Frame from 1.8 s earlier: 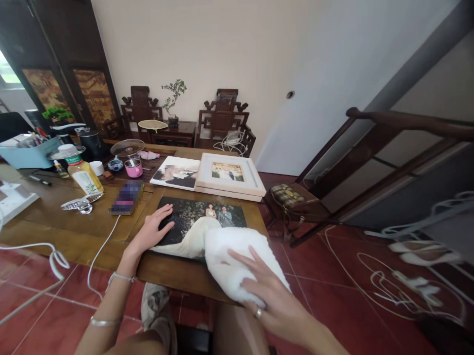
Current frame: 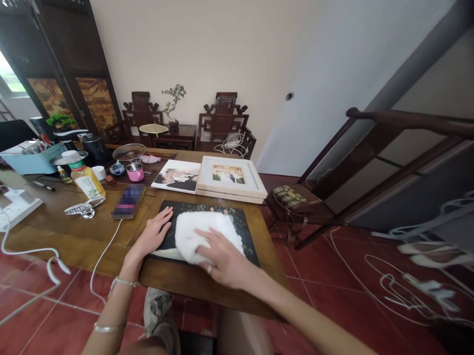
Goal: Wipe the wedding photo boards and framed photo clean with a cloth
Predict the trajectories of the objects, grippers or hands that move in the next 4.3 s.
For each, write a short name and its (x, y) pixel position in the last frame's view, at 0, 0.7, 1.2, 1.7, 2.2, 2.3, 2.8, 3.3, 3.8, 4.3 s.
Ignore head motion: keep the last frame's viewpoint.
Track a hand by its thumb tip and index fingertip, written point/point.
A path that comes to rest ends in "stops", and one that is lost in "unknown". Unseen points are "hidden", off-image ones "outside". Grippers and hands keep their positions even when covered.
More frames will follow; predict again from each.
white fluffy cloth: (206, 236) (203, 258) (200, 206) (205, 243) (192, 228) (188, 245) (233, 227) (180, 204) (236, 214) (234, 239)
left hand: (171, 223)/(176, 211) (171, 222)/(176, 212) (171, 222)/(176, 212) (171, 223)/(176, 212) (161, 211)/(166, 199) (161, 211)/(166, 200) (173, 221)/(178, 214) stops
right hand: (203, 262)/(192, 255) (197, 298)/(182, 289) (186, 222)/(181, 216) (190, 273)/(184, 264) (173, 256)/(168, 247) (173, 280)/(166, 271) (220, 244)/(216, 243) (165, 202)/(165, 205) (225, 221)/(221, 220) (231, 265)/(227, 265)

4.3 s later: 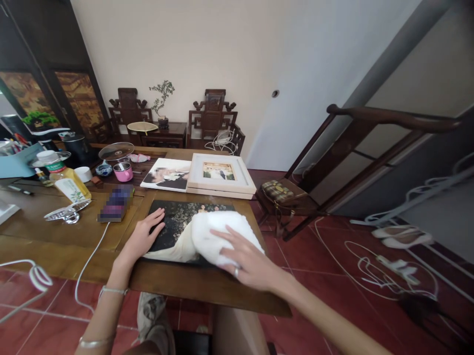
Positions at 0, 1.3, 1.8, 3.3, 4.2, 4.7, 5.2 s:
white fluffy cloth: (224, 237) (222, 232) (224, 211) (199, 231) (199, 225) (198, 234) (205, 205)
right hand: (222, 263)/(218, 263) (213, 257)/(213, 258) (216, 218)/(213, 219) (190, 253)/(184, 250) (191, 245)/(184, 243) (188, 258)/(180, 256) (191, 220)/(187, 216)

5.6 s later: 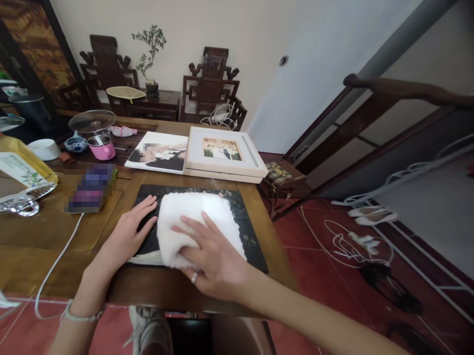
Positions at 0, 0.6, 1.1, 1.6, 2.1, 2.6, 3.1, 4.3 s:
white fluffy cloth: (197, 227) (204, 188) (193, 240) (195, 200) (206, 208) (197, 231) (199, 192) (158, 190)
right hand: (184, 264)/(176, 256) (188, 204)/(185, 204) (188, 282)/(179, 277) (180, 224)/(174, 219) (193, 231)/(186, 227) (184, 270)/(175, 263) (180, 210)/(175, 204) (134, 187)/(146, 199)

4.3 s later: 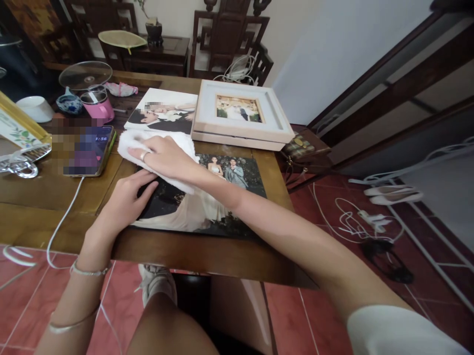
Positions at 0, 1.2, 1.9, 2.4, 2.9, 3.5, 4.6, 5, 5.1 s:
white fluffy cloth: (158, 153) (237, 172) (226, 231) (241, 161) (250, 219) (248, 173) (256, 187) (257, 192) (256, 184)
right hand: (128, 147)/(145, 163) (233, 192)/(241, 202) (234, 277)/(226, 280) (229, 171)/(246, 183) (252, 264)/(259, 274) (242, 195)/(246, 204) (245, 213)/(251, 221) (244, 219)/(250, 227) (245, 208)/(248, 214)

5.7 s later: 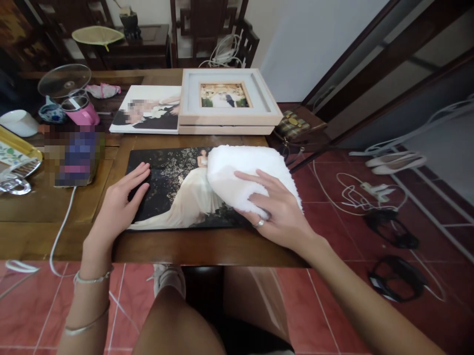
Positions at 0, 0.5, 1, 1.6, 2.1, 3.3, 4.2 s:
white fluffy cloth: (250, 180) (245, 202) (243, 158) (235, 159) (227, 204) (233, 151) (246, 159)
right hand: (242, 207)/(249, 215) (239, 235)/(252, 248) (234, 181)/(246, 191) (230, 178)/(247, 187) (223, 241)/(220, 243) (220, 168)/(223, 174) (230, 183)/(233, 189)

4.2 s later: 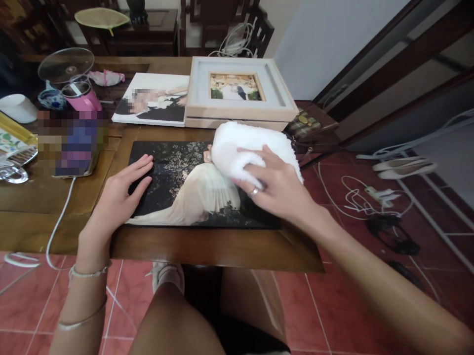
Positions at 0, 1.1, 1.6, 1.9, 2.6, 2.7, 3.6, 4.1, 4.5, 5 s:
white fluffy cloth: (254, 156) (241, 211) (252, 151) (247, 201) (243, 154) (245, 178) (233, 175) (236, 152) (206, 205) (218, 144)
right hand: (235, 181)/(238, 187) (233, 255)/(235, 256) (234, 172)/(238, 181) (240, 237)/(241, 243) (229, 180)/(244, 191) (230, 209)/(238, 217) (216, 205)/(215, 210) (220, 172)/(224, 181) (198, 239)/(194, 233) (202, 166)/(201, 167)

